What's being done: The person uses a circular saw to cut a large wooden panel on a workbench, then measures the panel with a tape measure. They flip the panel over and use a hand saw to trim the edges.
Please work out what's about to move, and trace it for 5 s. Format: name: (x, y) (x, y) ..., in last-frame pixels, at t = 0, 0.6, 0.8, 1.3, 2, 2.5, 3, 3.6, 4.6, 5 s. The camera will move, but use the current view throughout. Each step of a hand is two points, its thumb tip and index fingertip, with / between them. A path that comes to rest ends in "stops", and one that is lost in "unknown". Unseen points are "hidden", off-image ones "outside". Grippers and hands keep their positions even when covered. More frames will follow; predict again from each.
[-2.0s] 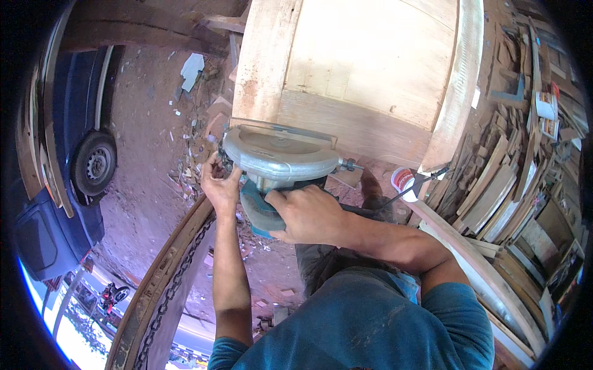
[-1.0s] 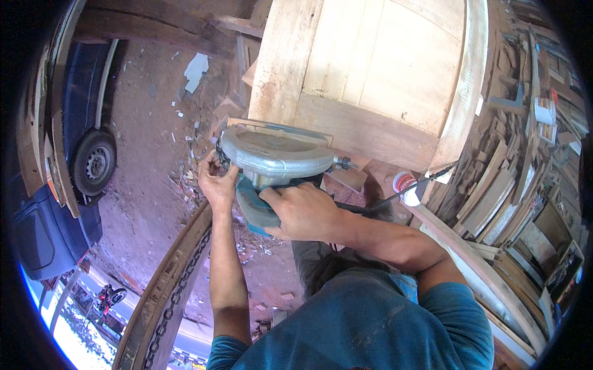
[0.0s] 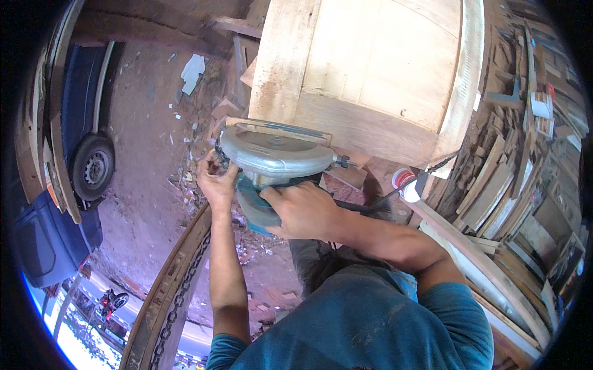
teal circular saw: (275, 169) (253, 158) (241, 164) (428, 248) (535, 283) (535, 307) (569, 217) (568, 139) hidden (492, 97)
left hand: (234, 165)/(215, 151) (219, 154)/(204, 143) (203, 158)/(188, 150) (358, 243)/(336, 231) (343, 271)/(329, 259) (333, 256)/(326, 249) (373, 226)/(367, 223) (407, 163)/(393, 167) (440, 75)/(421, 80) (436, 71)/(413, 80)
right hand: (269, 228)/(269, 197) (252, 217)/(256, 196) (246, 220)/(248, 198) (441, 269)/(440, 249) (537, 300)/(537, 290) (535, 321)/(534, 317) (573, 231)/(572, 224) (574, 145)/(572, 140) unknown

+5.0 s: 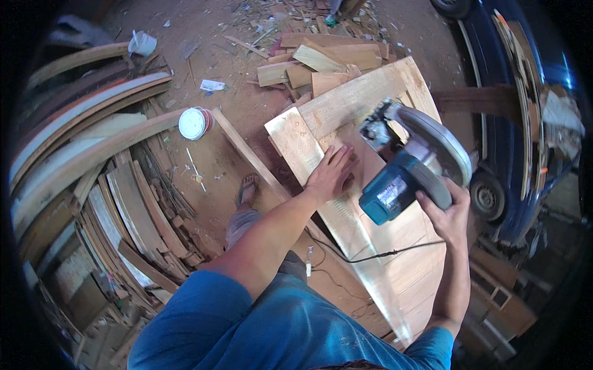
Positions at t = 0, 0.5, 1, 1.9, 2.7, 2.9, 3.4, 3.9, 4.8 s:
teal circular saw: (414, 166) (353, 100) (350, 112) (352, 108) (349, 107) (353, 105) (355, 124) (347, 128) (347, 110)
left hand: (351, 182)/(356, 159) (356, 182)/(355, 163) (356, 182)/(357, 161) (150, 134)/(153, 132) outside outside outside outside (422, 115)/(426, 125)
right hand: (420, 197)/(427, 184) (377, 124)/(370, 106) (390, 132)/(372, 117) (387, 103)/(403, 105) (396, 124)/(384, 141) (391, 123)/(382, 142) (373, 159)/(353, 160) (372, 142)/(351, 139) (372, 118)/(345, 126)

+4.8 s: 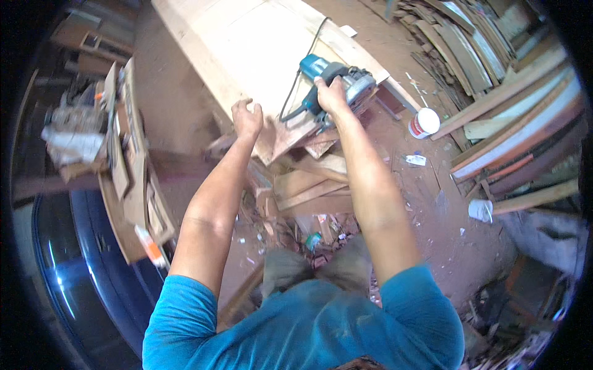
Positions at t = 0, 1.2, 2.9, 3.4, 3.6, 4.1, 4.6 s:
teal circular saw: (335, 86) (343, 79) (350, 77) (352, 76) (353, 75) (357, 73) (361, 72)
left hand: (257, 105)/(249, 101) (274, 92)/(269, 77) (284, 72)/(277, 57) unknown
right hand: (317, 78)/(333, 77) (316, 64)/(333, 68) (321, 60)/(342, 66) (325, 58)/(344, 64) (326, 57)/(345, 64) (331, 53)/(349, 61) (335, 50)/(352, 58)

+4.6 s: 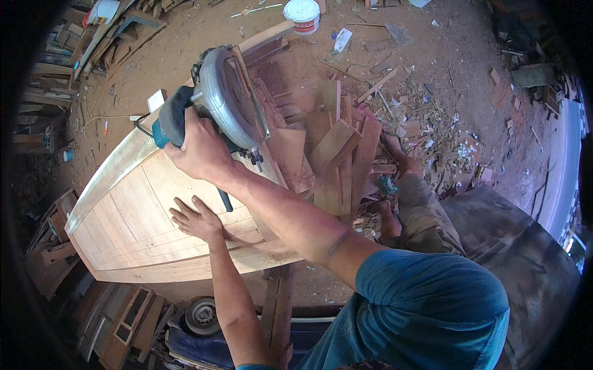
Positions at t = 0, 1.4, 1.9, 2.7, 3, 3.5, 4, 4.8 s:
teal circular saw: (213, 106) (204, 94) (203, 76) (452, 10) outside hidden hidden hidden
right hand: (172, 145)/(188, 115) (163, 124)/(179, 100) (157, 104)/(175, 82) (462, 9)/(452, 2) unknown

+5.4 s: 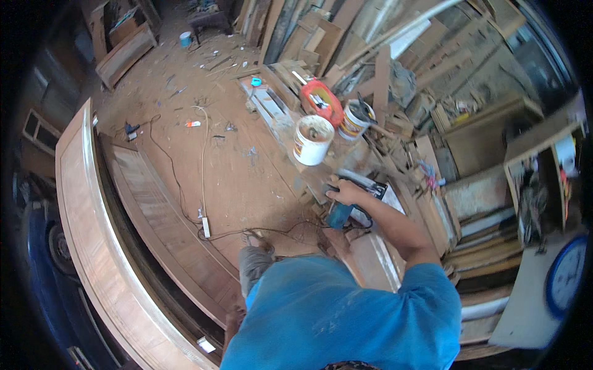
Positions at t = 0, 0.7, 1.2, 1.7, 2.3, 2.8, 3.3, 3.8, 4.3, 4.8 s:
teal circular saw: (350, 202) (343, 167) stops
white bucket with brown contents: (313, 140) (313, 140) (316, 149) (318, 123) (396, 119) (444, 146) (445, 157) (445, 157) (444, 172) (442, 186)
left hand: (234, 301)/(241, 304) (156, 244)/(160, 249) (171, 135)/(173, 143) (185, 116)/(185, 121) (200, 129)/(199, 134) (209, 113)/(204, 118) (202, 130)/(200, 137) (206, 139)/(204, 145) (222, 124)/(217, 130) (196, 132)/(192, 140)
right hand: (331, 195)/(333, 183) (301, 194)/(306, 192) (308, 157)/(301, 158) (317, 145)/(314, 144) (392, 136)/(387, 136) (443, 155)/(441, 157) (435, 137)/(430, 141) (374, 109)/(370, 111) (430, 165)/(434, 174) (433, 185)/(437, 191)

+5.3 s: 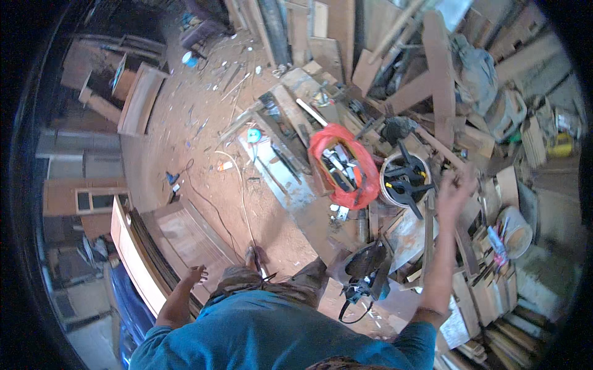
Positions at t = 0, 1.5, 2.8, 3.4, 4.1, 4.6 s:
turquoise tape measure with yellow blade: (254, 135) (197, 132) (109, 204) (109, 214) (139, 267) (144, 274)
left hand: (203, 264)/(207, 268) (173, 255)/(179, 260) (150, 303)/(153, 302) (164, 311)/(165, 308) (168, 271)/(166, 268) (185, 190)/(184, 187)
right hand: (449, 175)/(467, 166) (202, 138)/(207, 136) (123, 197)/(128, 197) (115, 213)/(120, 214) (143, 274)/(146, 270) (147, 280)/(149, 275)

